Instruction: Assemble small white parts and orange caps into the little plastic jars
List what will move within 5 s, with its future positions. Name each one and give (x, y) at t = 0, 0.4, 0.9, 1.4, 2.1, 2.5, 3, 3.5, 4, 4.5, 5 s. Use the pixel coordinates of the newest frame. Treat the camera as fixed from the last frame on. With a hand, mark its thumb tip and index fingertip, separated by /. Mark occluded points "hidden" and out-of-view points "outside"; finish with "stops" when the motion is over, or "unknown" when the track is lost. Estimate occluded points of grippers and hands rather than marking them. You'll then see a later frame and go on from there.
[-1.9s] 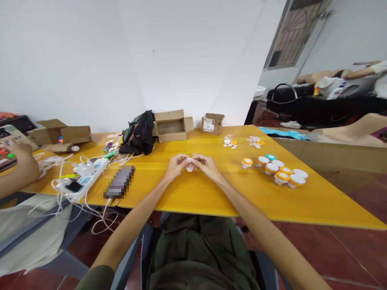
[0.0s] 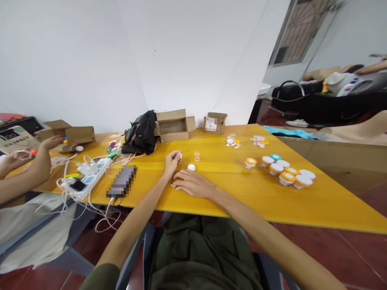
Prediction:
small white plastic insert: (180, 155) (181, 157) (189, 159) (190, 159) (191, 160) stops
small flat white piece: (174, 184) (181, 173) (191, 159) hidden hidden hidden hidden hidden hidden hidden hidden
left hand: (182, 153)/(182, 153) (183, 152)/(182, 155) (192, 161)/(190, 157) (194, 163)/(193, 159) (194, 163)/(193, 159) (194, 161)/(194, 159) (194, 162)/(195, 161) (194, 162)/(193, 159) (194, 162)/(192, 161) stops
right hand: (175, 188)/(171, 187) (182, 173)/(179, 176) (191, 160)/(189, 162) (191, 160)/(187, 162) (192, 160)/(192, 163) stops

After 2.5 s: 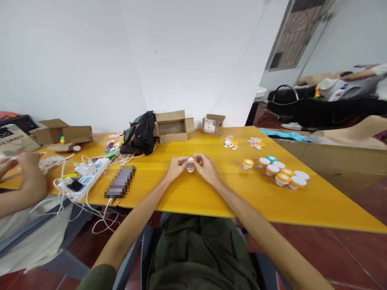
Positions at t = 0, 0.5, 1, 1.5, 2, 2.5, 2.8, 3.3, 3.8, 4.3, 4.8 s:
left hand: (194, 162)/(193, 160) (194, 163)/(194, 161) (193, 162)/(192, 160) (194, 163)/(191, 162) (194, 163)/(190, 162) (194, 162)/(189, 162) (194, 162)/(191, 162) (193, 173)/(192, 165) (195, 173)/(192, 166) (196, 173)/(192, 167) (196, 173)/(191, 169)
right hand: (191, 160)/(192, 160) (191, 161)/(190, 162) (190, 161)/(190, 161) (189, 162)/(191, 162) (189, 160)/(192, 162) (189, 161)/(191, 161) (190, 161)/(191, 161) (190, 162)/(190, 163) (189, 165)/(185, 167) (188, 165)/(183, 167) (188, 166)/(185, 169)

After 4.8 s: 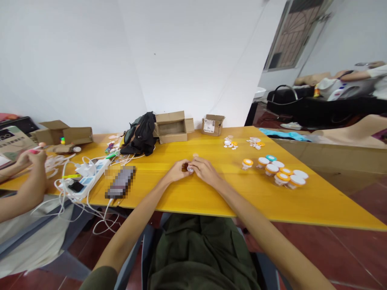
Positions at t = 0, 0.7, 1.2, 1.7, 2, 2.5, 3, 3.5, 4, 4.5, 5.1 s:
white round base with orange rim: (190, 169) (187, 160) stops
left hand: (196, 173)/(191, 169) (192, 164)/(190, 158) (193, 164)/(190, 158) (194, 165)/(191, 157) (193, 165)/(191, 160) (194, 164)/(190, 162) (194, 164)/(190, 162) (192, 163)/(187, 158) (190, 166)/(187, 160) (192, 167)/(190, 160) (193, 168)/(190, 159)
right hand: (188, 166)/(186, 169) (190, 161)/(189, 161) (191, 162)/(189, 162) (192, 160)/(189, 161) (190, 162)/(190, 161) (190, 164)/(189, 159) (191, 162)/(190, 161) (193, 157)/(192, 155) (197, 163)/(191, 159) (192, 160)/(191, 156) (190, 163)/(191, 160)

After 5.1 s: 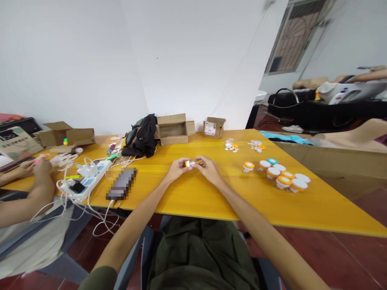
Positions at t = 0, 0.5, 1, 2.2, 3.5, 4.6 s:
left hand: (194, 170)/(191, 162) (193, 170)/(191, 163) (194, 170)/(192, 163) (192, 164)/(193, 167) stops

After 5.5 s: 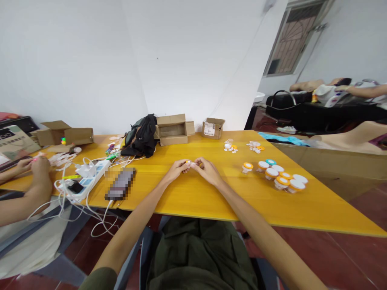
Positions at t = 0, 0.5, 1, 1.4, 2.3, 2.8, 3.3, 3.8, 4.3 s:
white round base with orange rim: (188, 164) (189, 164) (190, 164) (191, 164) (222, 163) (249, 176) stops
clear plastic jar: (192, 165) (192, 165) (194, 166) (195, 166) (223, 166) (247, 180) stops
left hand: (192, 163)/(193, 166) (193, 164)/(194, 166) (194, 168)/(194, 161) (194, 166)/(192, 162) (224, 164)/(226, 159) (247, 182)/(250, 168) (232, 160)/(230, 148) (244, 151)/(239, 145) (236, 150)/(237, 151)
right hand: (191, 163)/(193, 168) (191, 162)/(196, 172) (193, 158)/(197, 175) (194, 158)/(197, 173) (235, 170)/(233, 183) (237, 185)/(243, 200) (230, 184)/(238, 199) stops

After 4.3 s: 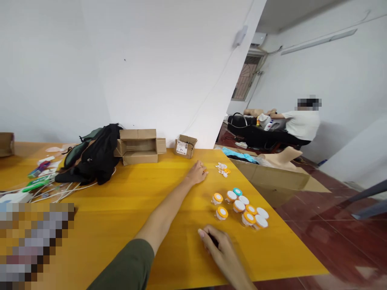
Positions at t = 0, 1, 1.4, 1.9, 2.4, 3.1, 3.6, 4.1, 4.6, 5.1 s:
bunch of white and orange jar parts: (204, 171) (154, 197) (151, 201) (150, 200) (150, 200) (149, 199) (150, 197) stops
left hand: (207, 172)/(207, 173) (161, 204)/(159, 179) (153, 204)/(153, 184) (148, 195)/(151, 190) (146, 197)/(149, 190) (147, 204)/(149, 197) (149, 202)/(151, 194) (147, 199)/(149, 190) (144, 197)/(146, 192) (144, 194)/(143, 196)
right hand: (199, 229)/(208, 247) (156, 195)/(156, 190) (156, 193)/(157, 191) (157, 199)/(156, 199) (158, 199)/(155, 200) (158, 197)/(153, 197) (159, 194)/(155, 192) (160, 196)/(156, 195) (161, 195)/(155, 195) (168, 197)/(163, 193)

